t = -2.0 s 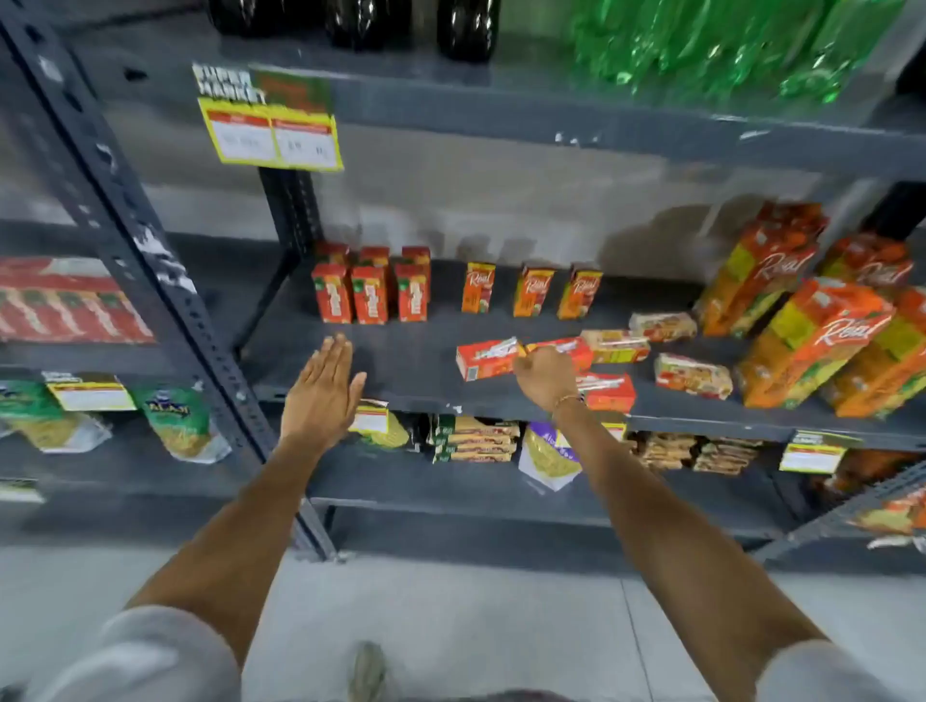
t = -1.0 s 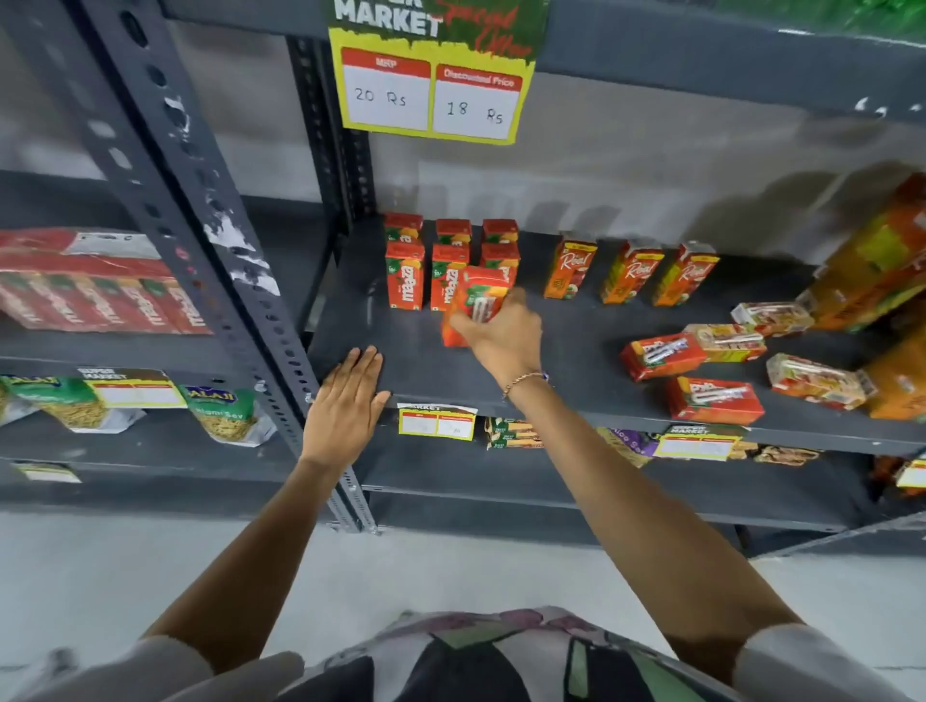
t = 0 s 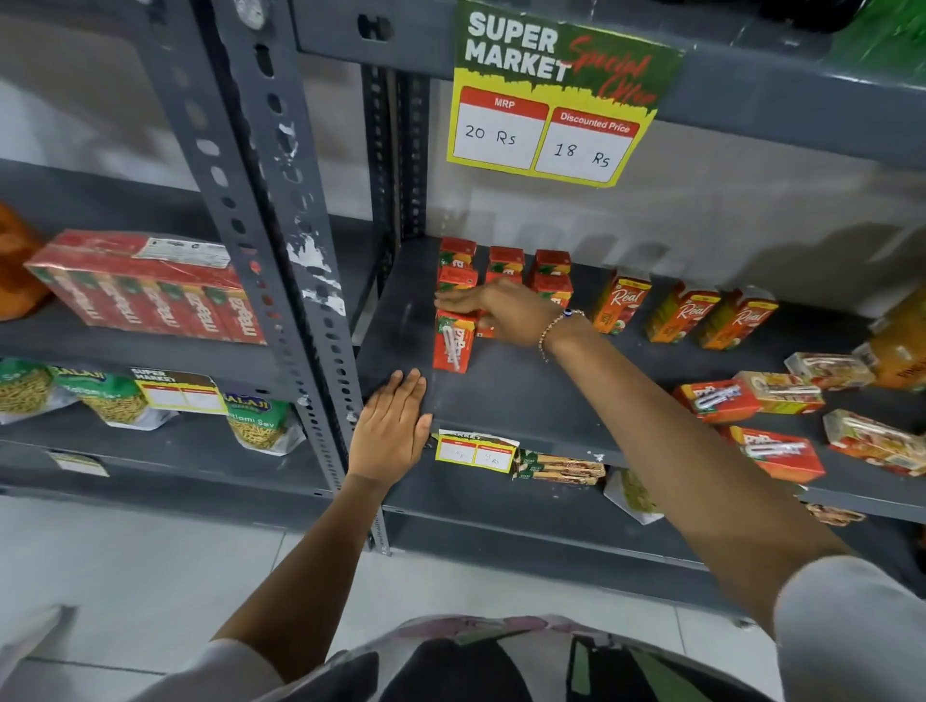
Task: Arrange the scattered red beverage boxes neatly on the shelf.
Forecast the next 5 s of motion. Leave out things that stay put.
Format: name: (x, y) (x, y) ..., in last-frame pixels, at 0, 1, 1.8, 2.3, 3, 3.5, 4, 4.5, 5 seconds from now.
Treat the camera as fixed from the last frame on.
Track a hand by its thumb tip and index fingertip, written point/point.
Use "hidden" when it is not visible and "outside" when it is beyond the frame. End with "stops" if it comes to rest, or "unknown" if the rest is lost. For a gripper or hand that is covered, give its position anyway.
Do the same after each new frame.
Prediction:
red Maaza juice box: (718, 400) (718, 400) (655, 394) (518, 346) (505, 350) (500, 351) stops
red Maaza juice box: (776, 453) (776, 453) (776, 453) (776, 453) (776, 453) (776, 453) (776, 453) (734, 447) (644, 387)
left hand: (423, 402)/(413, 391) (430, 410)/(418, 391) (478, 423)/(469, 396) (422, 413)/(414, 387) (422, 415)/(415, 389) (422, 413)/(414, 390) (472, 426)/(456, 403) (542, 435)/(522, 408) (465, 415)/(440, 390)
right hand: (483, 325)/(438, 298) (468, 299)/(509, 333) (658, 414)/(665, 371) (494, 337)/(548, 335) (543, 342)/(490, 310) (484, 317)/(512, 317) (539, 321)/(562, 326) (759, 469)/(754, 440) (630, 389)/(675, 381)

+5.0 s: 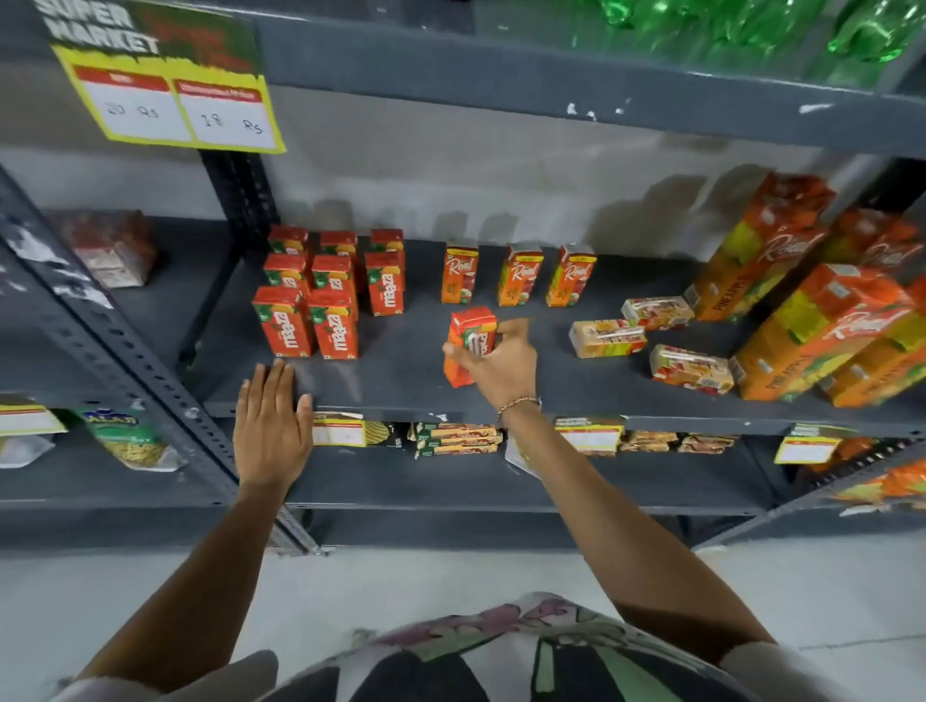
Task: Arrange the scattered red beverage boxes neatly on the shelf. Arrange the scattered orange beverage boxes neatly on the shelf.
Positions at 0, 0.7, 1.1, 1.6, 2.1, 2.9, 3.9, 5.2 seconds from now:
red Maaza juice box: (469, 344) (386, 321) stops
small orange Real juice box: (608, 337) (608, 337) (608, 337) (608, 337) (608, 337) (560, 315) (463, 318) (460, 317)
small orange Real juice box: (692, 369) (692, 369) (692, 369) (692, 369) (692, 369) (692, 369) (692, 369) (666, 363)
left hand: (303, 395)/(285, 376) (272, 402)/(272, 378) (272, 402)/(271, 378) (271, 399)/(273, 376) (394, 400)/(388, 379) (408, 392)/(395, 375) (404, 388)/(390, 378) (425, 398)/(413, 378)
right hand: (445, 348)/(489, 335) (404, 318)/(388, 272) (383, 316)/(387, 293) (362, 292)/(406, 291) (406, 283)/(448, 301) (540, 300)/(553, 317) (470, 305)/(467, 290) (671, 368)/(674, 350)

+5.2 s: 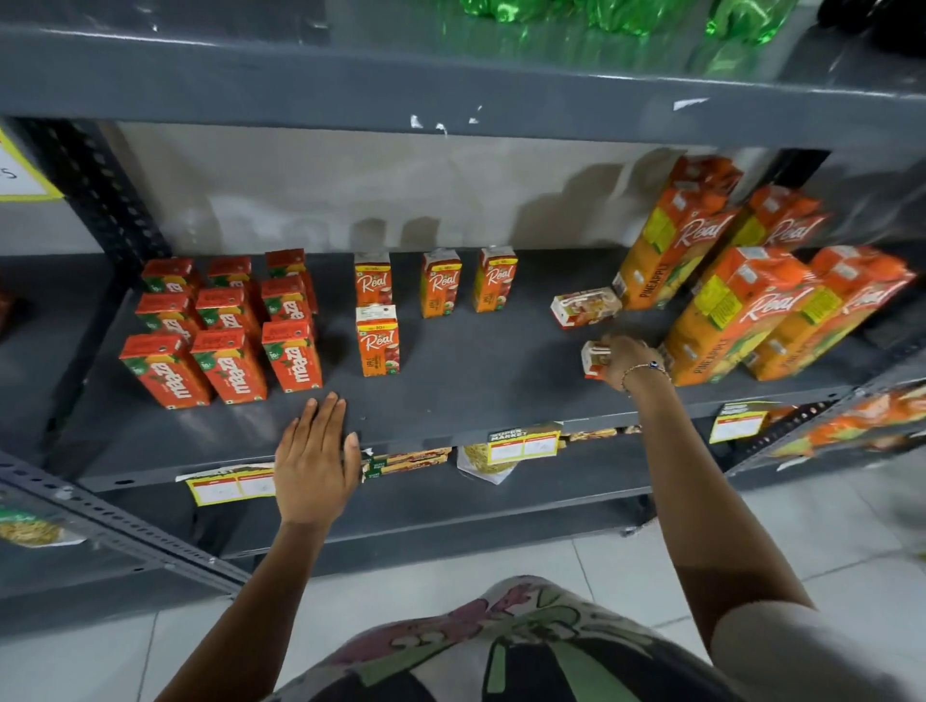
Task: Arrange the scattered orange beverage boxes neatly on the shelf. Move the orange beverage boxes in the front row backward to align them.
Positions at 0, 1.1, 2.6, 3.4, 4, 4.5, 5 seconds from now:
small orange Real juice box: (600, 360) (446, 340) (439, 341) stops
small orange Real juice box: (586, 307) (586, 307) (548, 303) (495, 339) (488, 341) (495, 333) (474, 331)
left hand: (349, 434)/(336, 412) (350, 429)/(337, 411) (371, 427)/(357, 407) (372, 426)/(358, 406) (372, 429)/(359, 407) (408, 349)/(352, 327) (426, 359)/(404, 327)
right hand: (604, 366)/(607, 346) (479, 328)/(434, 306) (542, 317)/(558, 292) (510, 340)/(477, 305) (468, 303)/(510, 296) (480, 354)/(492, 314) (447, 352)/(452, 319)

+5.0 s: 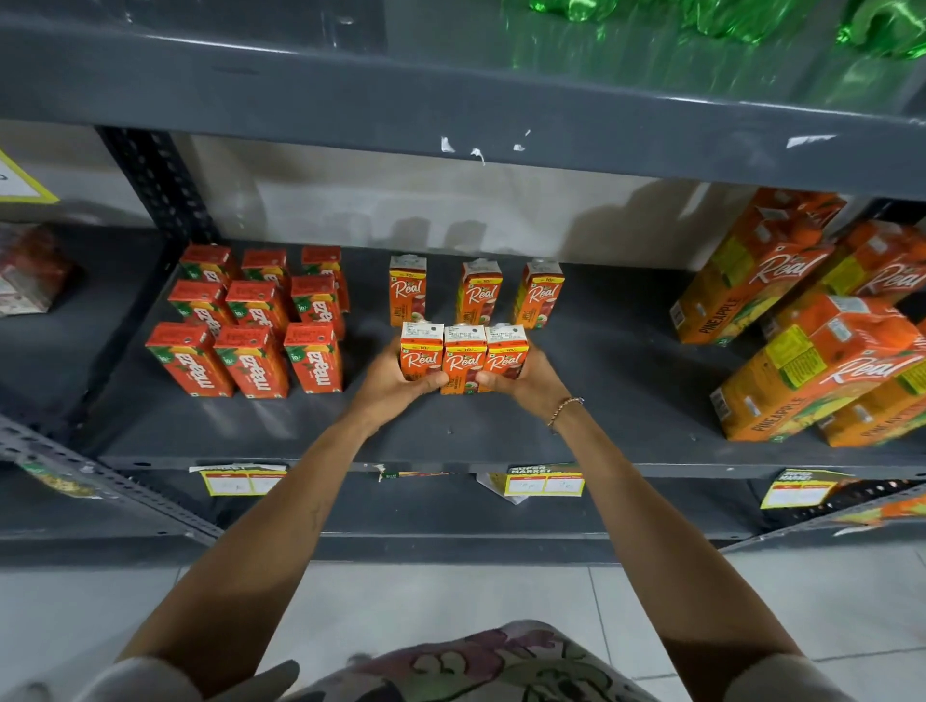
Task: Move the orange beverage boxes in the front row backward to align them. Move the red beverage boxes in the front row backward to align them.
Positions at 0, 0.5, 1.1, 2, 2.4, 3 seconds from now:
small orange Real juice box: (421, 353) (426, 404) (422, 411) stops
small orange Real juice box: (464, 358) (474, 406) (471, 411) (455, 412) stops
small orange Real juice box: (505, 355) (521, 407) (520, 412) (497, 411) stops
left hand: (450, 378)/(432, 340) (452, 441)/(443, 403) (460, 444)/(445, 405) (207, 380)/(188, 350) (232, 375)/(213, 337) (230, 408)/(229, 370)
right hand: (472, 376)/(484, 338) (484, 432)/(498, 394) (484, 442)/(500, 391) (299, 372)/(354, 333) (283, 371)/(311, 340) (269, 404)/(300, 368)

